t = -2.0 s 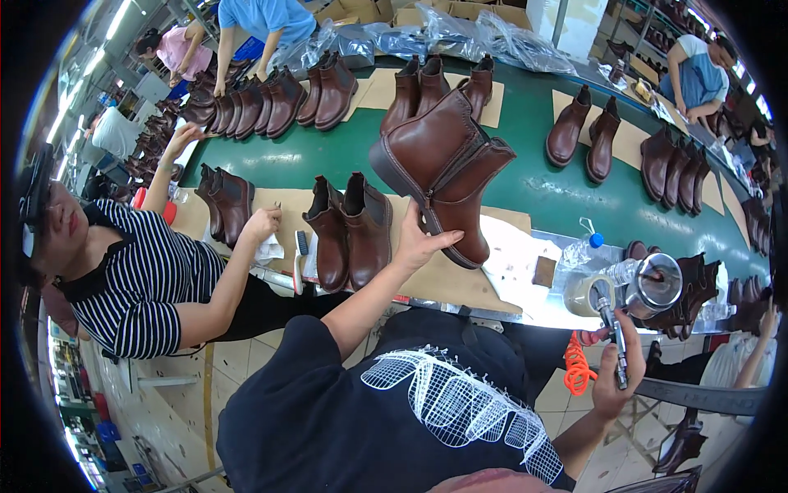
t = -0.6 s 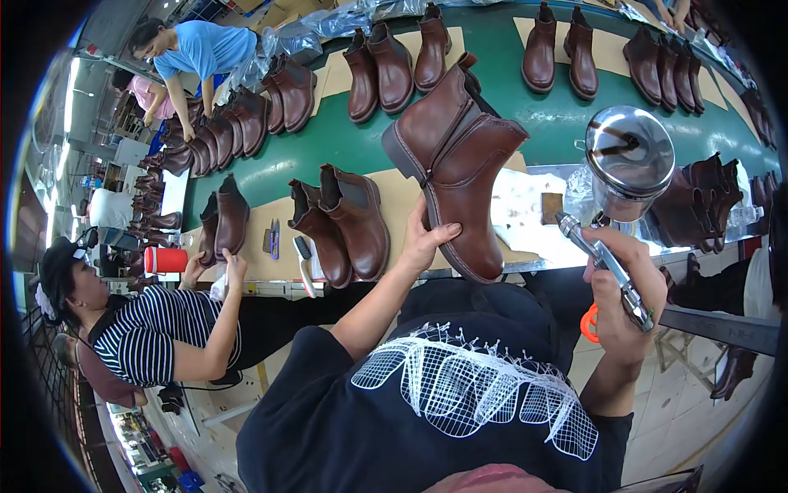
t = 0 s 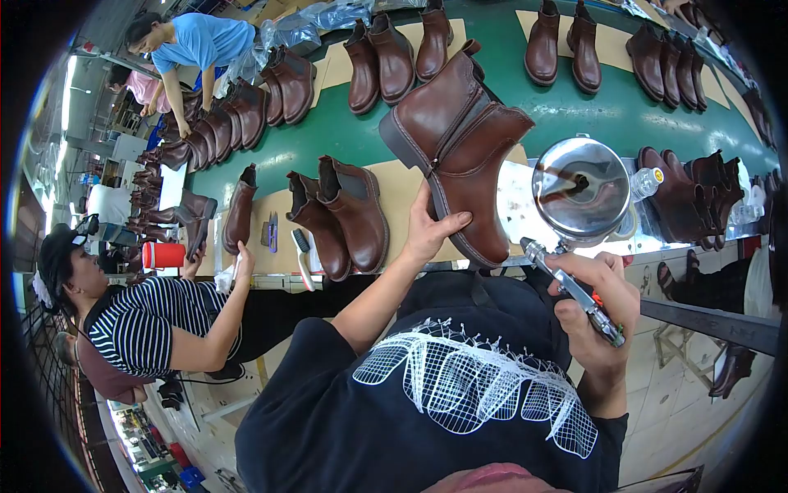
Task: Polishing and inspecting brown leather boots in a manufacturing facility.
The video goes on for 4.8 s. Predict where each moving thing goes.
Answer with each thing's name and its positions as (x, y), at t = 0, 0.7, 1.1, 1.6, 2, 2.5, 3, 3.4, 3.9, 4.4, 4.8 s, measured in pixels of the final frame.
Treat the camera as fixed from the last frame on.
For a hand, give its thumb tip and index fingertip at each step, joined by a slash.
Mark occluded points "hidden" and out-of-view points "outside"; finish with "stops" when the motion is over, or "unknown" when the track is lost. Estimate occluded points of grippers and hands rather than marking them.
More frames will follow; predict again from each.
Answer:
brown leather ankle boot: (458, 154) (466, 151) (474, 155) (457, 141) (455, 148) (489, 166) (501, 181) (498, 173) (479, 166) (460, 168) (461, 168)
metal spray gun with cup: (575, 237) (627, 210) (635, 205) (624, 200) (619, 186) (622, 124) (617, 136) (614, 127) (662, 139) (648, 194) (620, 185)
left hand: (469, 216)/(450, 170) (476, 225)/(447, 172) (478, 230)/(452, 182) (470, 216)/(440, 170) (467, 221)/(438, 177) (496, 247)/(467, 191) (503, 260)/(477, 203) (502, 253)/(477, 200) (484, 236)/(465, 187) (422, 187)/(459, 181) (426, 192)/(458, 185)
right hand: (549, 309)/(558, 267) (604, 265)/(602, 224) (616, 250)/(612, 214) (603, 248)/(601, 218) (597, 236)/(595, 206) (562, 172)/(593, 114) (582, 173)/(596, 125) (583, 164)/(595, 123) (629, 164)/(638, 140) (626, 245)/(620, 208) (587, 243)/(593, 210)

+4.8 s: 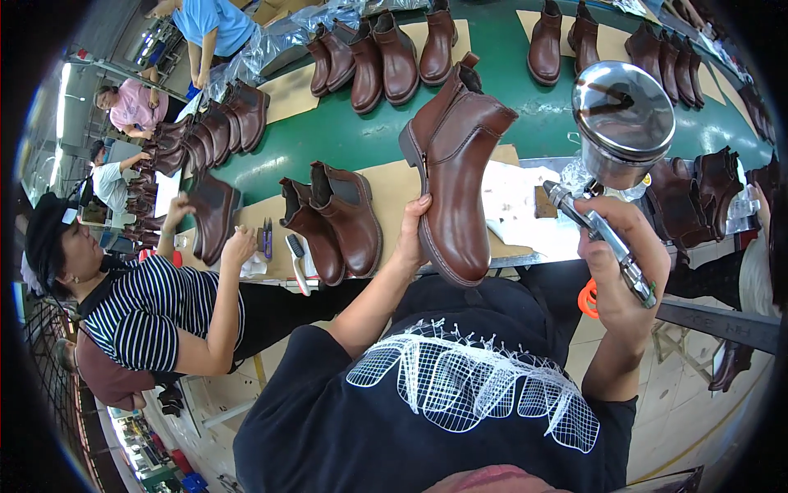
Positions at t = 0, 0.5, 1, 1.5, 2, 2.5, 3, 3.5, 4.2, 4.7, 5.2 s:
brown leather ankle boot: (456, 170) (450, 174) (452, 185) (451, 180) (445, 176) (446, 179) (448, 181) (451, 183) (430, 173) stops
metal spray gun with cup: (613, 185) (618, 199) (625, 207) (604, 221) (589, 239) (606, 236) (595, 239) (605, 233) (603, 235) (579, 241) (587, 240)
left hand: (421, 194)/(452, 187) (428, 186)/(465, 180) (459, 189)/(479, 180) (444, 177)/(470, 170) (440, 172)/(471, 171) (425, 175)/(469, 172) (424, 181)/(466, 175) (431, 178)/(470, 171) (411, 177)/(461, 176) (461, 186)/(465, 178) (454, 186)/(463, 177)
right hand: (581, 243)/(586, 210) (589, 250)/(593, 220) (592, 270)/(597, 231) (568, 291)/(578, 254) (558, 300)/(570, 266) (572, 296)/(578, 258) (561, 301)/(572, 266) (569, 293)/(577, 258) (577, 291)/(580, 257) (551, 310)/(562, 270) (565, 295)/(569, 265)

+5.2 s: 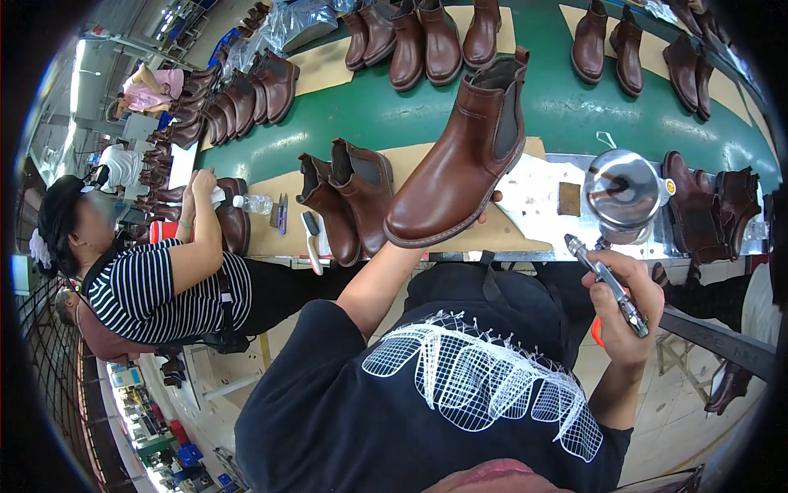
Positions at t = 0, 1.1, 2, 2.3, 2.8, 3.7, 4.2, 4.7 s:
brown leather ankle boot: (462, 158) (487, 152) (468, 113) (478, 126) (507, 110) (548, 15) stops
brown leather ankle boot: (481, 33) (481, 33) (481, 33) (481, 33) (481, 33) (481, 33) outside outside
metal spray gun with cup: (614, 237) (651, 208) (608, 213) (618, 222) (675, 211) (638, 171) (628, 172) (672, 191)
left hand: (482, 170)/(491, 163) (449, 179)/(483, 174) (489, 179)/(456, 146) (474, 181)/(451, 148) (471, 135)/(492, 136) (475, 67)/(474, 84) (496, 30)/(503, 39) (459, 55)/(518, 53)
right hand: (588, 291)/(595, 261) (620, 258)/(622, 234) (570, 273)/(582, 240) (583, 280)/(596, 245) (658, 252)/(648, 236) (634, 203)/(626, 194) (623, 206)/(617, 194) (654, 236)/(645, 216)

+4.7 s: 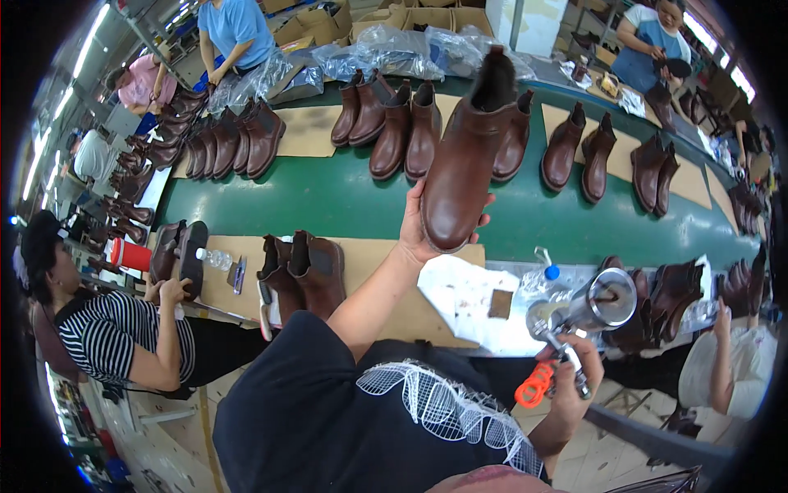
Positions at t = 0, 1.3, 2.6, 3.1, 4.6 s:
brown leather ankle boot: (465, 154) (455, 239) (457, 269) (458, 286) (428, 257)
metal spray gun with cup: (589, 323) (552, 336) (579, 353) (573, 372) (540, 340)
left hand: (425, 178)/(479, 178) (444, 304)/(450, 254) (403, 279)/(448, 262) (394, 254)/(454, 263) (388, 251)/(436, 270)
right hand: (563, 361)/(561, 341) (519, 372)/(532, 345) (548, 369)/(556, 343) (535, 389)/(547, 362) (519, 366)/(520, 348)

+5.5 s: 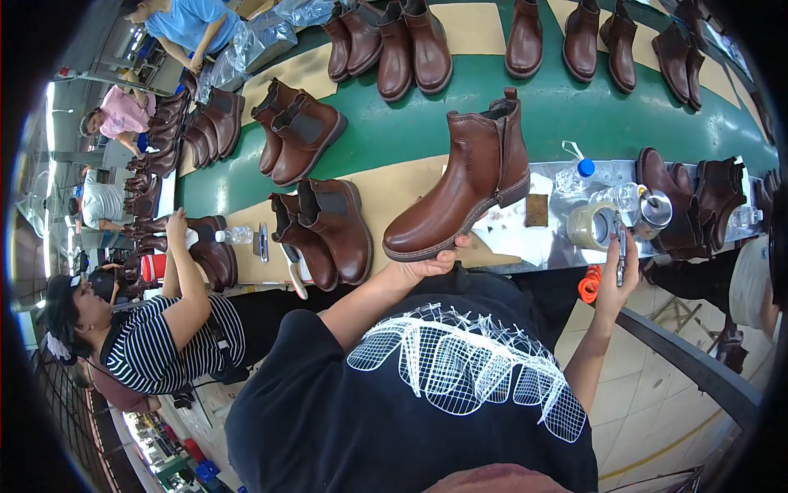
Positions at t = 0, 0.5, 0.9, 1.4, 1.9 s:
brown leather ankle boot: (465, 182) (465, 221) (461, 223) (468, 224) (470, 224)
metal spray gun with cup: (640, 226) (617, 225) (614, 229) stops
left hand: (422, 198)/(474, 214) (431, 228)/(475, 242) (419, 242)/(444, 248) (430, 246)/(456, 245) (435, 246)/(455, 239)
right hand: (613, 244)/(618, 228) (602, 246)/(621, 243) (596, 253)/(614, 245) (565, 278)/(576, 270) (529, 216)/(544, 195)

